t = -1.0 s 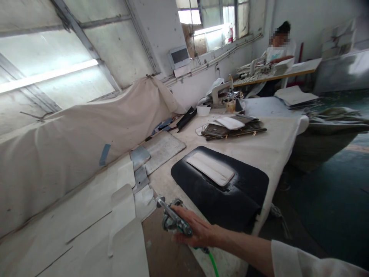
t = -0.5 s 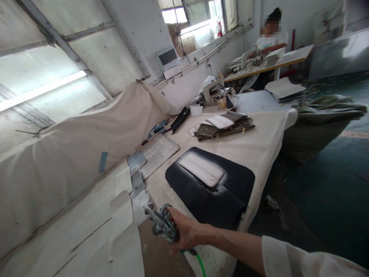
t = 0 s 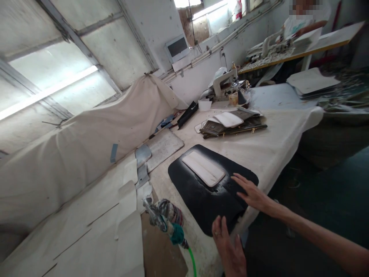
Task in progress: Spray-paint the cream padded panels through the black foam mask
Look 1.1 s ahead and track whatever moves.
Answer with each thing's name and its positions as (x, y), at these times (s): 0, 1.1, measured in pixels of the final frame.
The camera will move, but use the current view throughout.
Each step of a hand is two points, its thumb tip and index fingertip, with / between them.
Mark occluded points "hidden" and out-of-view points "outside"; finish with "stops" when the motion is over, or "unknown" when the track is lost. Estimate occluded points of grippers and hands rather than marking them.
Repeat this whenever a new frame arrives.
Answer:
black foam mask: (210, 204) (204, 189)
left hand: (231, 238)/(223, 220) (187, 188)/(186, 188)
right hand: (239, 193)/(230, 179) (243, 181)/(234, 175)

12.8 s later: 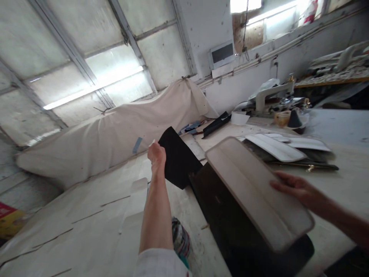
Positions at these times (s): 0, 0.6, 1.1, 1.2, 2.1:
cream padded panel with olive fabric: (257, 192) (228, 194) stops
right hand: (270, 183)/(263, 179) (227, 183)/(229, 188) (228, 185)/(230, 184) (229, 186)/(231, 185) (220, 187)/(222, 183)

